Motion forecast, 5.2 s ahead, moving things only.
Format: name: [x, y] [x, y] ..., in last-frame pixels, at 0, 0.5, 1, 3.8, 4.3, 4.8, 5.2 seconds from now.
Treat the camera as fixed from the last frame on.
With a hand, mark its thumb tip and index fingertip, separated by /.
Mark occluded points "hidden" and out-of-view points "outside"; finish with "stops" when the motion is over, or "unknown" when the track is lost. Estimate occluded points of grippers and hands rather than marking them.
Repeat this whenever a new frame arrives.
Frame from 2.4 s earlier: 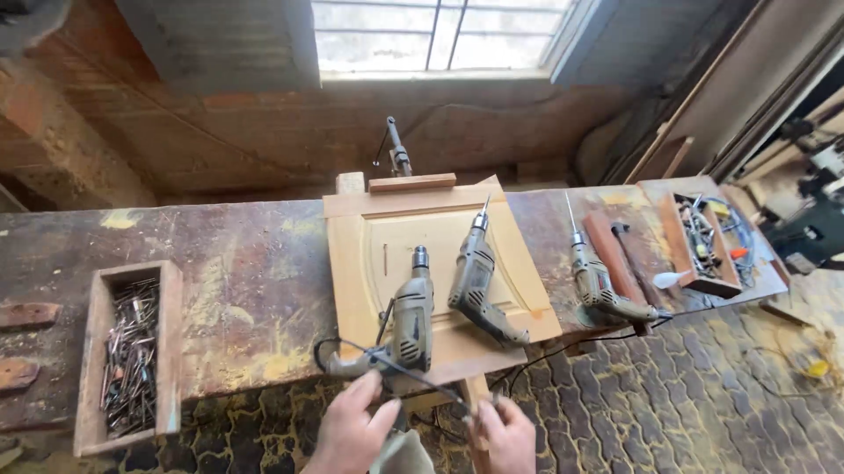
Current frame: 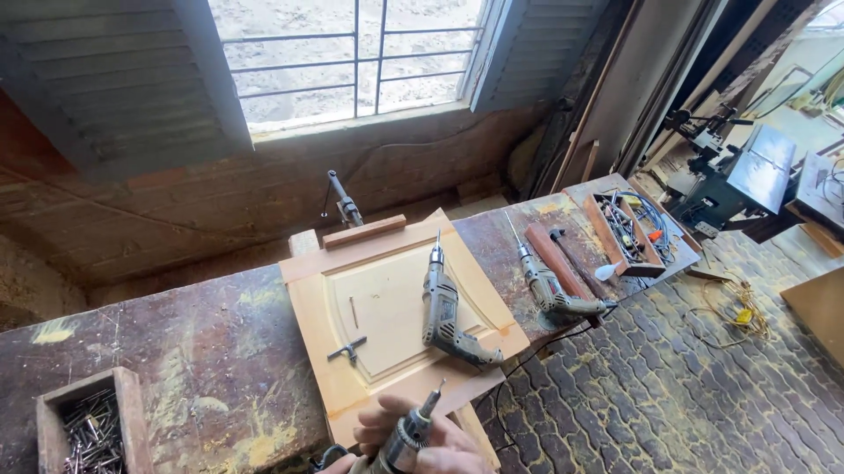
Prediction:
olive-grey electric drill with short bit: [390, 458] [415, 430] [503, 447] outside outside outside [757, 326]
T-shaped chuck key: [348, 350] [348, 350] [348, 350] hidden hidden hidden [769, 284]
right hand: [421, 455]/[387, 392] [457, 399]/[410, 357] [530, 394]/[511, 390] outside outside [836, 404]/[802, 406] [728, 286]/[695, 289]

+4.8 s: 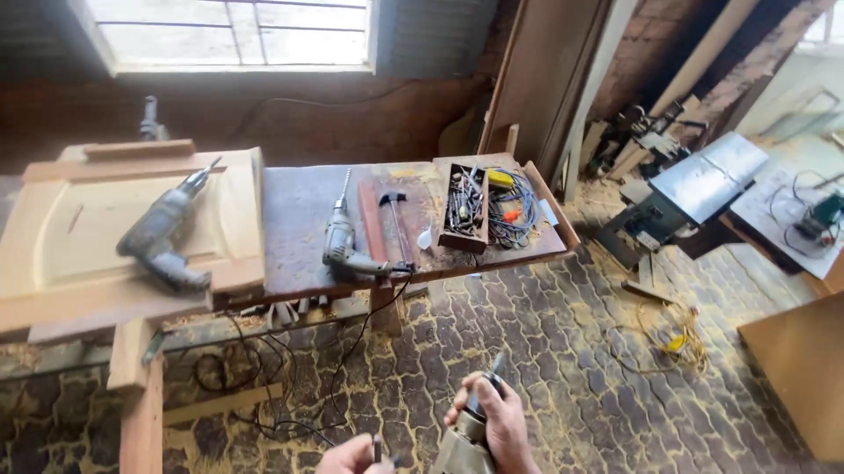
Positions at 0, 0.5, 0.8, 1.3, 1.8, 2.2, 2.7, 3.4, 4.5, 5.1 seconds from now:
olive-grey electric drill with short bit: [463, 449] [417, 287] [406, 212] [400, 184] [412, 185] [422, 198] [421, 181] [419, 181] [426, 227] [467, 243]
T-shaped chuck key: hidden [392, 204] [384, 121] [377, 100] [390, 98] [405, 104] [388, 92] [403, 99] hidden [473, 177]
grey electric drill with long bit: [340, 244] [340, 244] [340, 244] [340, 244] [340, 244] [340, 244] [340, 244] [340, 244] [340, 244] [295, 244]
right hand: [491, 380]/[469, 382] [427, 235]/[410, 238] [413, 169]/[397, 176] [405, 148]/[395, 158] [414, 151]/[406, 159] [417, 155]/[412, 168] [423, 155]/[409, 158] [414, 150]/[404, 155] [430, 181]/[418, 186] [486, 194]/[478, 203]

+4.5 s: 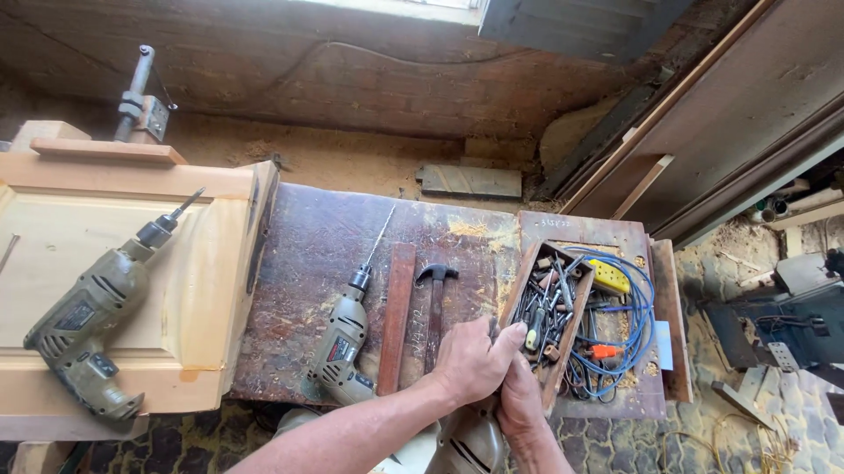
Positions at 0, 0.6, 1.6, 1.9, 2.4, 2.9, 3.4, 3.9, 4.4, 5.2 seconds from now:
olive-grey electric drill with short bit: [471, 441] outside outside [492, 446] [459, 450] [441, 452] [417, 441] [417, 455] [437, 449] [431, 452]
T-shaped chuck key: hidden [577, 398] [542, 412] [494, 367] [446, 356] [403, 367] [383, 376] [387, 379] [395, 376] [401, 372]
claw hammer: [435, 313] [435, 313] [449, 346] [429, 436] [394, 410] [389, 332] [351, 344] [356, 354] [318, 384] [338, 427]
grey electric drill with long bit: [340, 345] [315, 318] [274, 309] stops
left hand: [508, 327]/[493, 347] [316, 349]/[301, 329] [440, 376]/[433, 374] [410, 384]/[399, 374] [368, 419]/[354, 408] [412, 355]/[404, 348] [391, 356]/[388, 342] [393, 362]/[392, 353] [317, 396]/[320, 362] [309, 418]/[308, 403]
right hand: [506, 347]/[486, 343] [589, 398]/[570, 405] [570, 408]/[555, 399] [517, 358]/[508, 358] [466, 362]/[462, 361] [464, 389]/[423, 354] [423, 361]/[407, 343] [426, 362]/[401, 351] [410, 356]/[406, 358] [417, 355]/[417, 358]

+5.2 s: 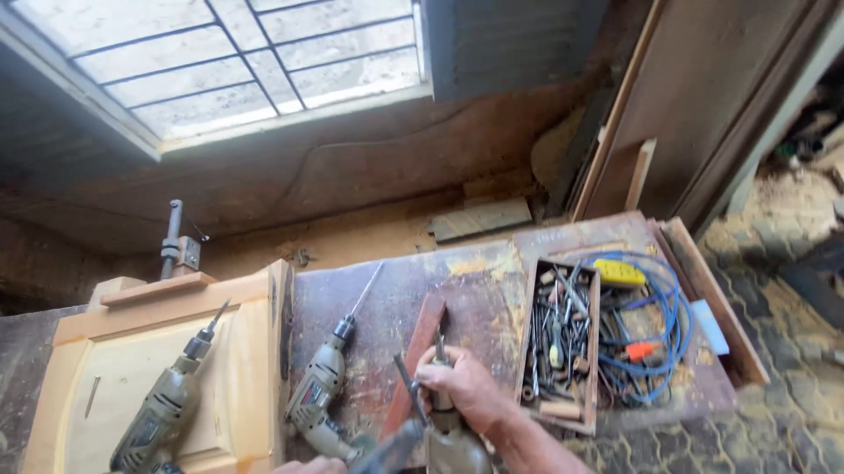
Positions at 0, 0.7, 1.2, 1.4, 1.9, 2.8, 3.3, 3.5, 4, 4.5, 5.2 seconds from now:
olive-grey electric drill with short bit: [454, 450] [445, 437] [449, 433] [454, 432] [457, 436] [463, 430] [464, 439] [465, 433] [468, 444] [480, 447] outside
T-shaped chuck key: [411, 387] [394, 386] [392, 390] [403, 383] [414, 381] [418, 370] [418, 372] [418, 367] [426, 370] [439, 371] hidden
claw hammer: [380, 456] [364, 363] [353, 366] [365, 361] [369, 354] [361, 413] outside [368, 404] [402, 451] [375, 372] [542, 363]
left hand: [358, 456]/[354, 443] [396, 377]/[395, 360] [394, 374]/[390, 359] [402, 368]/[398, 354] [406, 358]/[402, 347] [373, 422]/[376, 390] [346, 465]/[342, 457] [367, 434]/[374, 407] [364, 453]/[371, 434] [409, 393]/[411, 364] [556, 340]/[549, 333]
right hand: [421, 369]/[424, 372] [430, 365]/[402, 362] [422, 370]/[414, 358] [441, 351]/[418, 353] [436, 355]/[416, 352] [422, 350]/[425, 358] [427, 355]/[429, 361] [427, 349]/[430, 355] [436, 355]/[438, 361] [452, 361]/[452, 363] [615, 433]/[595, 438]

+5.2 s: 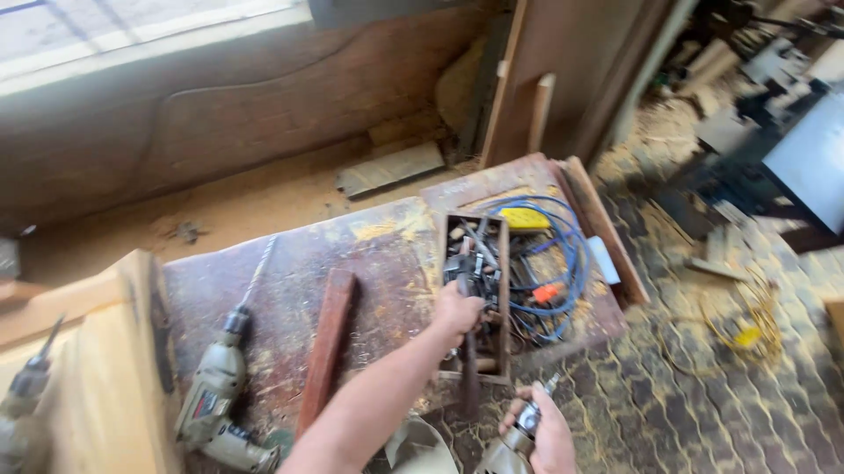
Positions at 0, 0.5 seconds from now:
olive-grey electric drill with short bit: [505, 458] [458, 441]
claw hammer: [468, 329] [452, 318]
left hand: [481, 304]/[473, 298] outside
right hand: [538, 386]/[521, 393] [468, 362]/[459, 379]

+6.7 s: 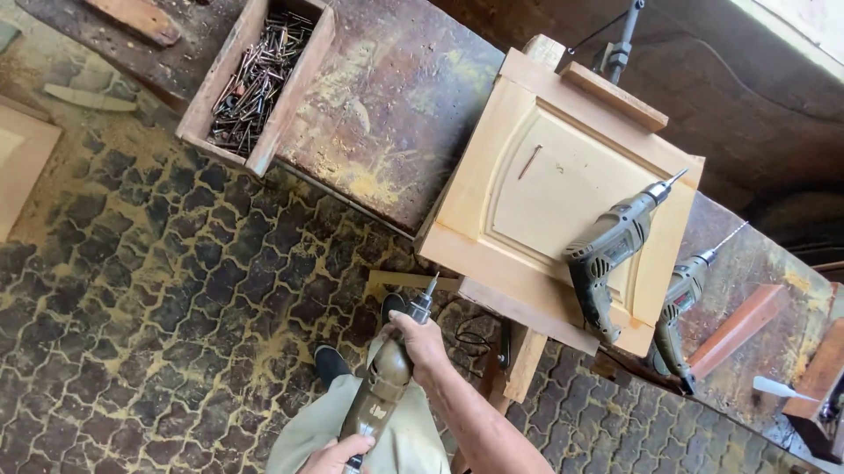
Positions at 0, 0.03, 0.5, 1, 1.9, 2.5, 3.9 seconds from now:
olive-grey electric drill with short bit: [382, 384] [383, 384] [397, 370] [403, 375] [412, 381] [411, 380] [406, 374]
left hand: [364, 442]/[370, 438] [367, 440]/[372, 439] [385, 419]/[390, 427] unknown
right hand: [393, 313]/[395, 319] [393, 312]/[395, 318] [411, 304]/[414, 312] [466, 253]/[466, 213] [464, 248]/[456, 210] [467, 247]/[457, 209] [474, 237]/[471, 203]

